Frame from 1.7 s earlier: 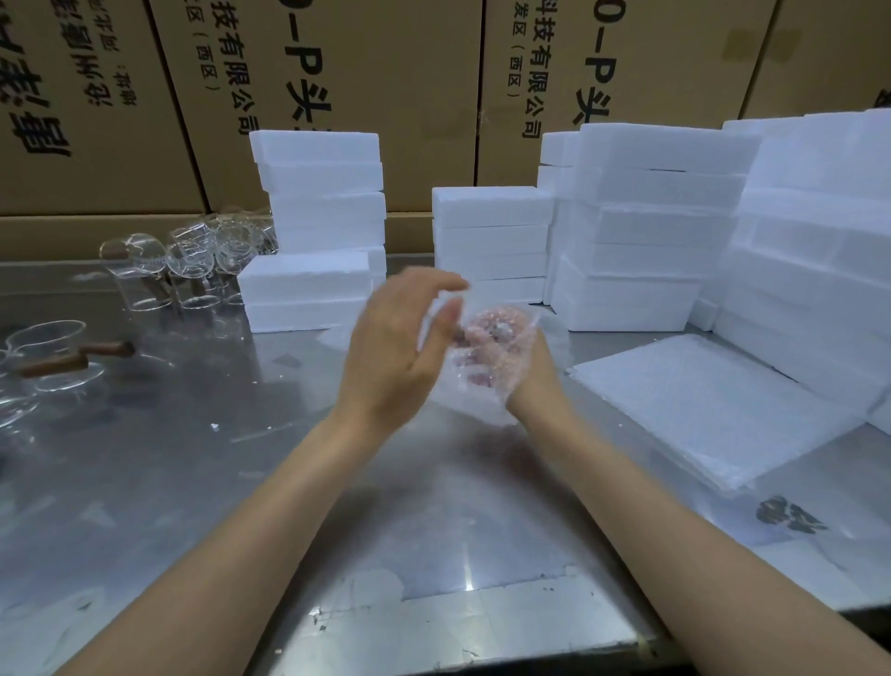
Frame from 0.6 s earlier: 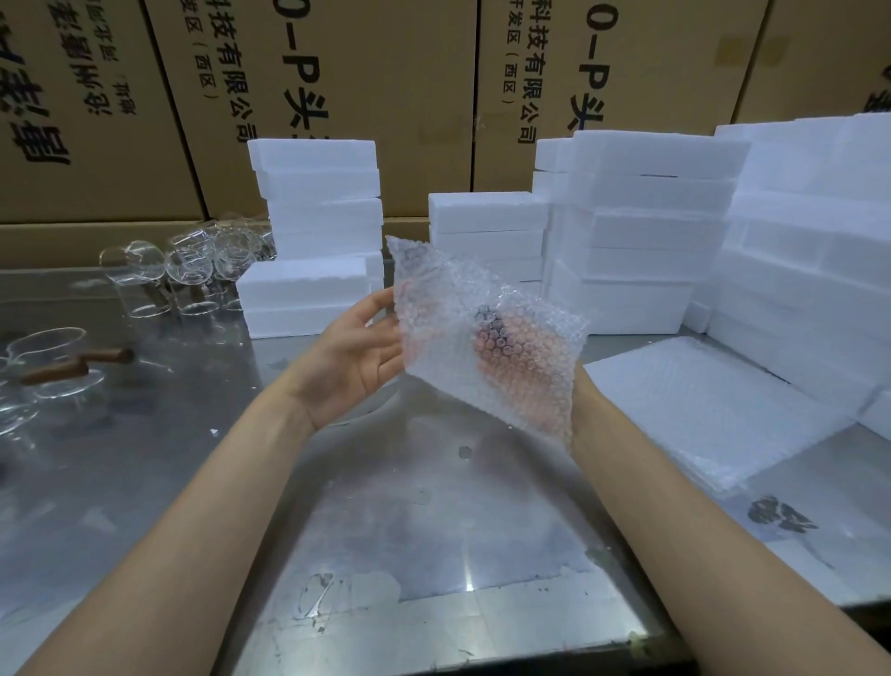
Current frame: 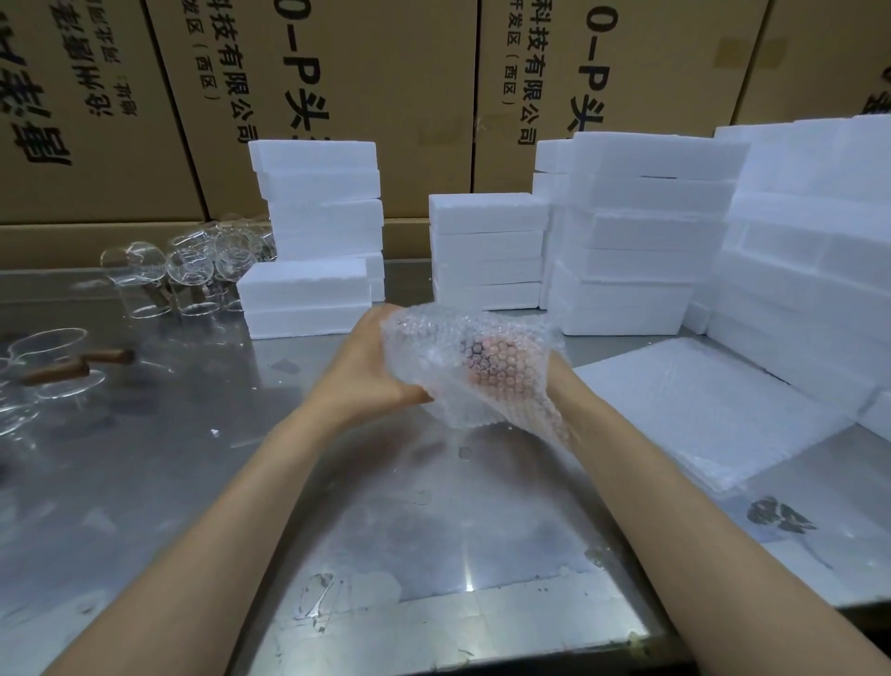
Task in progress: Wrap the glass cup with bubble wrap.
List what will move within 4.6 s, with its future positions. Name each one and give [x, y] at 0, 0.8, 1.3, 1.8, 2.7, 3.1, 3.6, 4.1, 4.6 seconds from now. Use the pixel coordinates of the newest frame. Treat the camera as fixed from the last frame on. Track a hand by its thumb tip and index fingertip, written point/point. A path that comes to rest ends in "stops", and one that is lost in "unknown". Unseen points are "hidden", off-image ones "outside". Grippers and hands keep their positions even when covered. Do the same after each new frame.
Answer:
glass cup with wooden handle: [439, 362] [414, 326] [432, 343] [462, 383] [444, 386] [446, 388] [451, 382] [456, 387] [457, 392]
bubble wrap sheet: [473, 367] [445, 312] [465, 321] [476, 353] [433, 358] [437, 370] [448, 376] [453, 380] [455, 388]
left hand: [448, 389]/[436, 339] [423, 334]/[405, 324] [454, 373]/[436, 329] [482, 428]/[473, 352] [458, 379]/[465, 347] [472, 382]/[467, 363] [492, 397]/[454, 365] [493, 406]/[470, 380] [476, 406]/[458, 373]

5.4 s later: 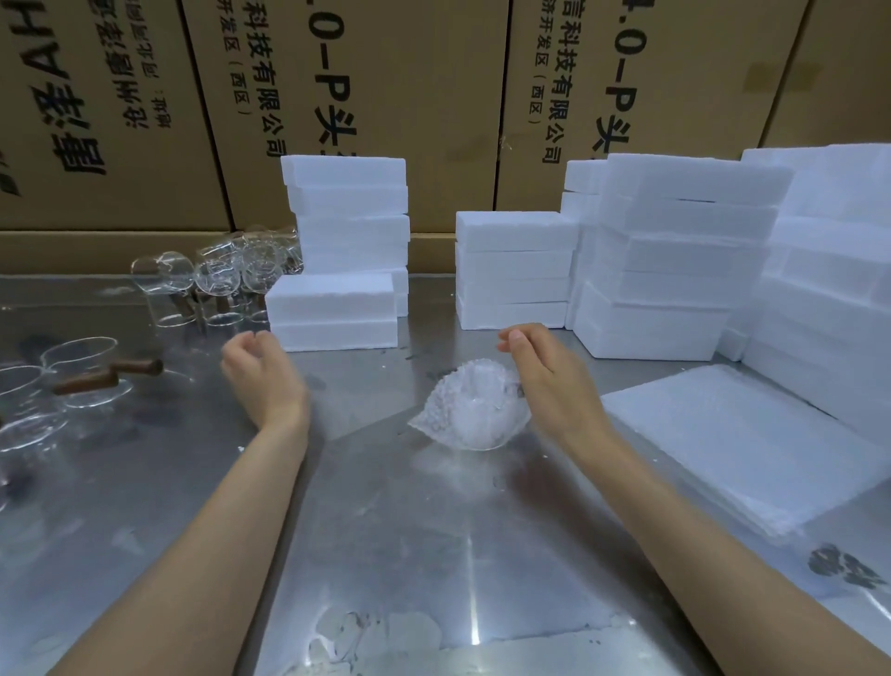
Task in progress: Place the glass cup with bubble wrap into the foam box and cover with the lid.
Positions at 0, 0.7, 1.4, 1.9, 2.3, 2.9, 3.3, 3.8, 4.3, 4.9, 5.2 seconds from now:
glass cup with wooden handle: [482, 404] [482, 404] [482, 404] [482, 404] [482, 404] [482, 404] [483, 407] [438, 331] [430, 356] [437, 365] [437, 365]
bubble wrap sheet: [473, 408] [473, 408] [473, 408] [473, 408] [473, 408] [473, 408] [478, 408] [435, 333] [427, 356] [433, 366] [433, 366]
white foam box base: [334, 334] [339, 333] [388, 354] [455, 392] [465, 395] stops
white foam box lid: [331, 298] [333, 299] [388, 315] [453, 340] [463, 346] [459, 347] [394, 282] [362, 272] [374, 270] [424, 296] [458, 326]
left hand: [261, 340]/[259, 343] [263, 296]/[287, 311] [296, 311]/[319, 337] [369, 322]/[374, 368] [391, 316]/[368, 350] [432, 374]/[402, 331] [373, 309]/[363, 303] [334, 300]/[350, 311] [343, 302]/[346, 306] [392, 318]/[359, 312] [428, 348]/[391, 320]
right hand: [515, 330]/[499, 342] [405, 299]/[408, 311] [464, 306]/[454, 344] [536, 328]/[529, 368] [559, 335]/[545, 379] [530, 374]/[537, 398] [536, 375]/[550, 383] [485, 309]/[487, 320] [470, 348]/[477, 358] [531, 307]/[520, 311] [564, 294]/[537, 300]

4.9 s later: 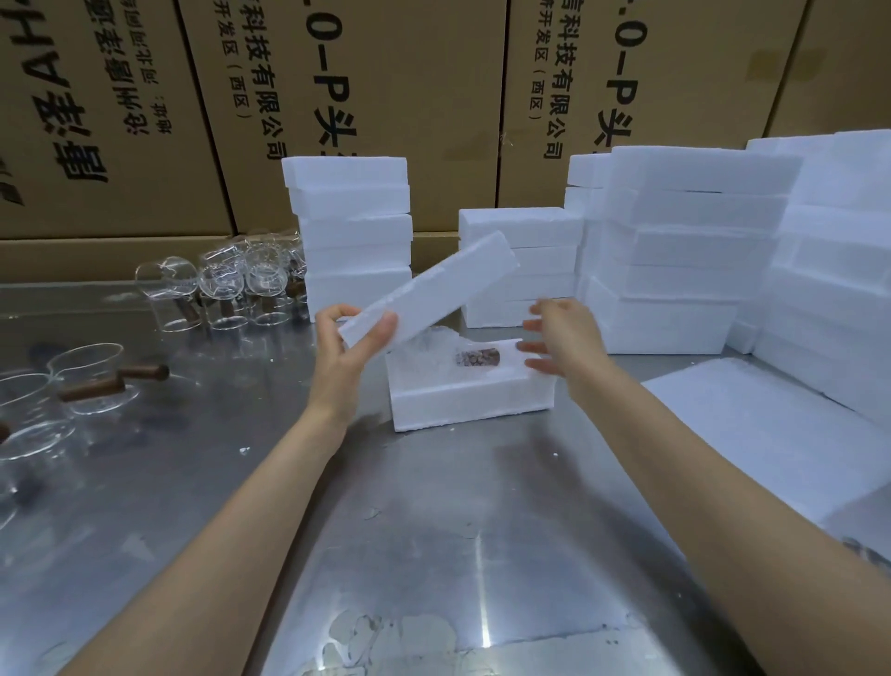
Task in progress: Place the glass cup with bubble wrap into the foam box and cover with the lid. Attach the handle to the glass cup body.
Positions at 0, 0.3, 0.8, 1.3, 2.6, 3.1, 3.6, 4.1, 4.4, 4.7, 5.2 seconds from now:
white foam box base: [471, 390] [471, 390] [471, 390] [486, 400] [520, 178] [525, 190] stops
white foam box lid: [429, 294] [464, 323] [467, 339] [467, 348] [513, 154] [520, 169] [519, 169] [517, 169] [525, 167] stops
left hand: [398, 317]/[363, 312] [435, 347]/[396, 319] [446, 362]/[410, 325] [445, 368]/[405, 333] [473, 126]/[468, 153] [487, 154]/[476, 187] [514, 220]/[471, 209] [502, 234]/[472, 217] [479, 291]/[442, 264] [420, 361]/[394, 322] [229, 388]/[170, 350]
right hand: [537, 303]/[526, 307] [571, 290]/[543, 296] [541, 309]/[536, 324] [535, 326]/[545, 340] [572, 129]/[575, 126] [568, 145]/[560, 153] [534, 134]/[547, 160] [538, 135]/[552, 147] [527, 181]/[534, 159] [493, 336]/[502, 313] [493, 381]/[501, 366]

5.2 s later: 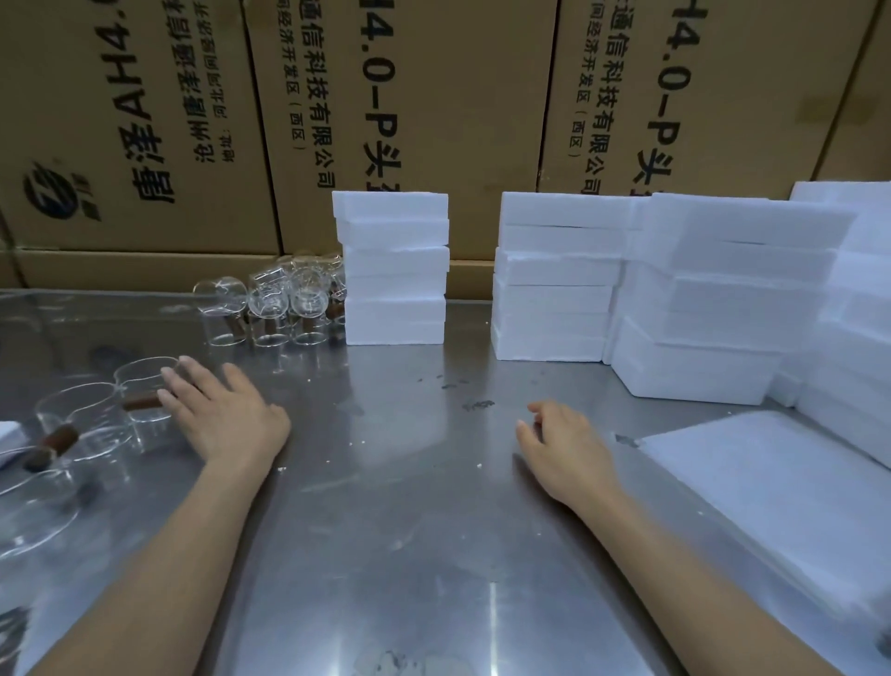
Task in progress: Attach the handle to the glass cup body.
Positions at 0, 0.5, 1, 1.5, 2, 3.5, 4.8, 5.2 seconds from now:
glass cup with wooden handle: [150, 390] [150, 391] [379, 395] [502, 390] [524, 382] [530, 398] [528, 391] [527, 401]
left hand: [270, 407]/[220, 368] [199, 392]/[183, 369] [401, 387]/[408, 356] [513, 427]/[538, 360] [558, 397]/[519, 335] [554, 415]/[521, 364] [568, 388]/[537, 361] [534, 360]/[534, 359]
right hand: [522, 418]/[530, 403] [518, 420]/[527, 412] [521, 413]/[524, 407] [535, 379]/[526, 421] [562, 363]/[566, 402] [593, 356]/[575, 395] [547, 388]/[553, 438] [541, 397]/[559, 436]

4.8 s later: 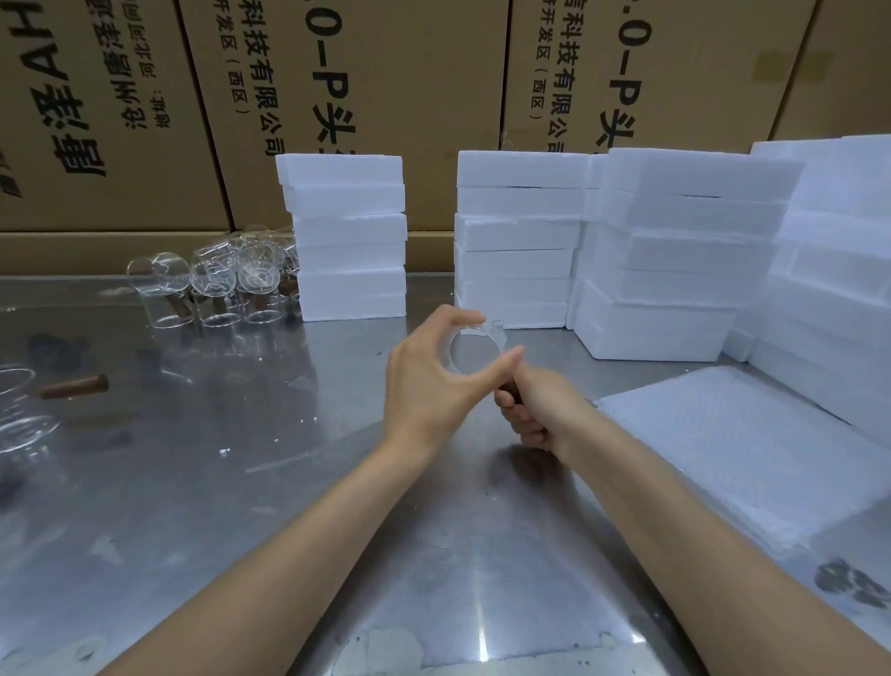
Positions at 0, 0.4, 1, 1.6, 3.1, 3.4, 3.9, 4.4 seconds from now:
glass cup with wooden handle: [476, 353] [476, 363] [490, 357] [479, 356] [473, 382] [439, 351] [458, 338] [464, 343]
left hand: [520, 349]/[488, 323] [483, 320]/[486, 321] [462, 382]/[484, 322] [525, 366]/[475, 323] [484, 429]/[495, 372] [466, 367]/[456, 339] [497, 387]/[451, 299] [475, 370]/[440, 313]
right hand: [504, 352]/[509, 402] [498, 361]/[515, 400] [497, 369]/[527, 401] [501, 375]/[512, 401] [485, 449]/[522, 434] [494, 341]/[485, 359] [516, 325]/[501, 336] [510, 319]/[504, 336]

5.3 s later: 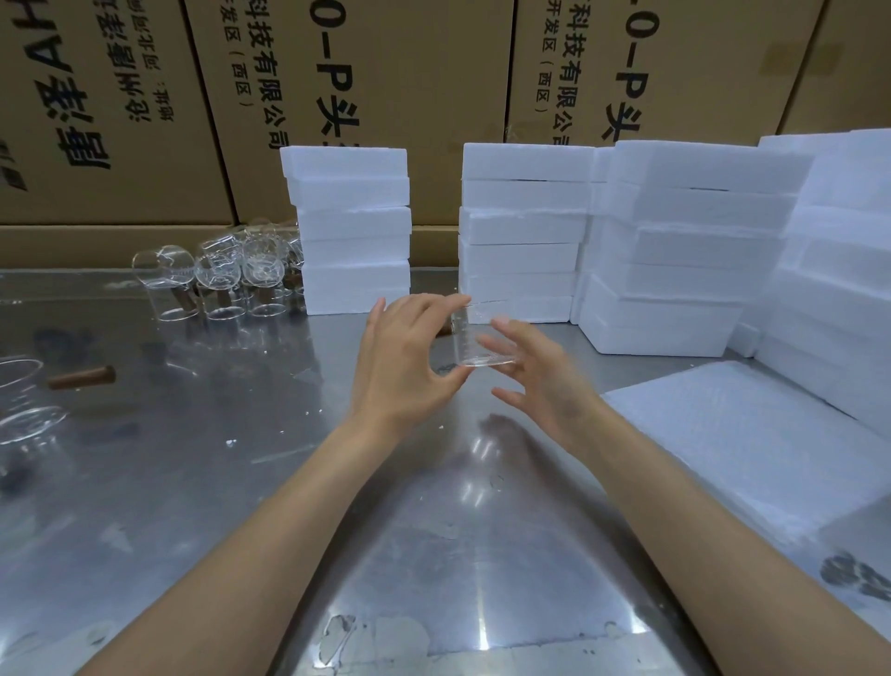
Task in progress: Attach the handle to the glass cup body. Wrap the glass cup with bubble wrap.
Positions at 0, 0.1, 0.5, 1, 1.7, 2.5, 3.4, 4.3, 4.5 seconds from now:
glass cup with wooden handle: [483, 332] [484, 333] [500, 322] [466, 330] [476, 316] [492, 382] stops
bubble wrap sheet: hidden hidden hidden hidden hidden [757, 445] [783, 436] [675, 289] [545, 288]
left hand: [474, 358]/[464, 295] [462, 358]/[466, 294] [502, 353]/[443, 255] [461, 352]/[460, 280] [480, 321]/[486, 319] [495, 400]/[480, 361] [479, 355]/[464, 322] [487, 320]/[486, 312] [455, 275]/[498, 300]
right hand: [488, 320]/[480, 320] [470, 331]/[495, 315] [499, 318]/[489, 331] [472, 329]/[479, 325] [488, 320]/[460, 332] [562, 348]/[550, 356] [618, 399]/[653, 377] [643, 264]/[629, 244] [493, 330]/[460, 322]

